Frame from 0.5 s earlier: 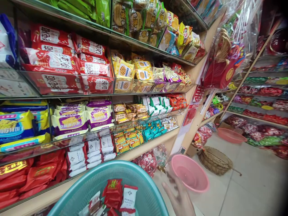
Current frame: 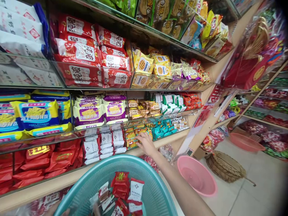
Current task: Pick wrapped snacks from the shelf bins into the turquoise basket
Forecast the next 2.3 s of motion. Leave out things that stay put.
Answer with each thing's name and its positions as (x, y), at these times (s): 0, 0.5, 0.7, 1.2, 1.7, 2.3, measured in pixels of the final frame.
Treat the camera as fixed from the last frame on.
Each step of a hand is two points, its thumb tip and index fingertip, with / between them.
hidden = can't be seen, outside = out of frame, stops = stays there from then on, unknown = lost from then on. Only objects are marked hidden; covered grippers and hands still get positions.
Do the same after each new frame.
turquoise plastic basket: hidden (116, 207) (118, 212) outside outside outside
small yellow and green snack packet: hidden hidden hidden hidden (139, 137) (134, 158)
right hand: (137, 144)/(135, 139) (136, 145)/(134, 142) (136, 145)/(134, 142) (136, 145)/(133, 142) (135, 142)/(134, 139) (135, 164)/(138, 159)

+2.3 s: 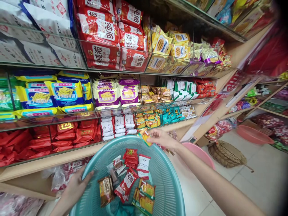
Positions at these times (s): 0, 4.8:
right hand: (147, 141)/(149, 138) outside

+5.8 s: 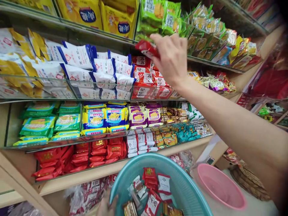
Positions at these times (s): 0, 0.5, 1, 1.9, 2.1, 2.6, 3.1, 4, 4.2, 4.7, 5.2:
turquoise plastic basket: (158, 193) (155, 207) (158, 208) (160, 211) (161, 212) (160, 212) (160, 212) (160, 213) (160, 213) (160, 214) (160, 215)
red snack packet with white label: (148, 50) (172, 153) (163, 182) (163, 208) (158, 207) (154, 209) (153, 209) (151, 208) (155, 208) (157, 208) (155, 212)
right hand: (153, 53)/(151, 38) (175, 159)/(184, 147) (167, 182)/(170, 175) (163, 207)/(164, 194) (158, 204)/(162, 205) (155, 208)/(158, 196) (155, 209)/(158, 193) (148, 206)/(156, 187) (153, 205)/(157, 192) (156, 208)/(159, 195) (153, 210)/(158, 200)

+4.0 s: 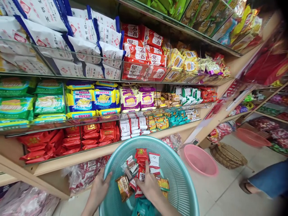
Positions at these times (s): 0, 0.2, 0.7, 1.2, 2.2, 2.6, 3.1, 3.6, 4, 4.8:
red snack packet with white label: (141, 179) (144, 179) (146, 179) (144, 181) (145, 184) stops
right hand: (138, 177)/(146, 163) (143, 177)/(147, 167) (145, 178)/(149, 169) (143, 180)/(148, 172) (145, 175)/(151, 173) (153, 174)/(150, 177) (149, 172)/(147, 172) (148, 172)/(149, 173) (148, 172)/(147, 172) (150, 151)/(147, 151)

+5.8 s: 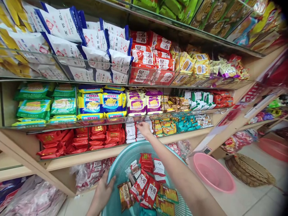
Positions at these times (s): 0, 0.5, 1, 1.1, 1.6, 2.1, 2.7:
turquoise plastic basket: (148, 185) (150, 187) (151, 188) (151, 189) (150, 188) (153, 186) (143, 195)
white snack packet with red edges: (140, 128) (140, 128) (164, 166) (162, 169) (158, 165) (149, 170) (149, 170)
left hand: (117, 174)/(116, 171) (117, 174)/(117, 170) (118, 174)/(116, 170) (118, 174)/(116, 170) (118, 174)/(116, 170) (117, 175)/(116, 172) (101, 190)/(101, 186)
right hand: (136, 124)/(136, 126) (139, 129)/(138, 130) (175, 160)/(175, 164) (175, 165)/(175, 169) (169, 168)/(171, 171) (165, 171)/(167, 173) (161, 179)/(162, 173)

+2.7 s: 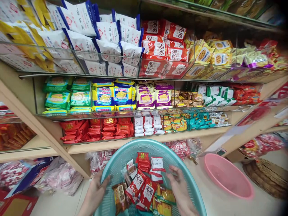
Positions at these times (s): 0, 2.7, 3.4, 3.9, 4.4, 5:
turquoise plastic basket: (149, 184) hidden hidden hidden hidden (103, 188)
small red packet with gold print: hidden (84, 139) (85, 136) (81, 135) (83, 135) (86, 134)
right hand: (168, 172)/(169, 167) (86, 146)/(84, 148) (83, 134)/(82, 136) (80, 134)/(79, 135) (84, 133)/(82, 135) (86, 131)/(85, 133)

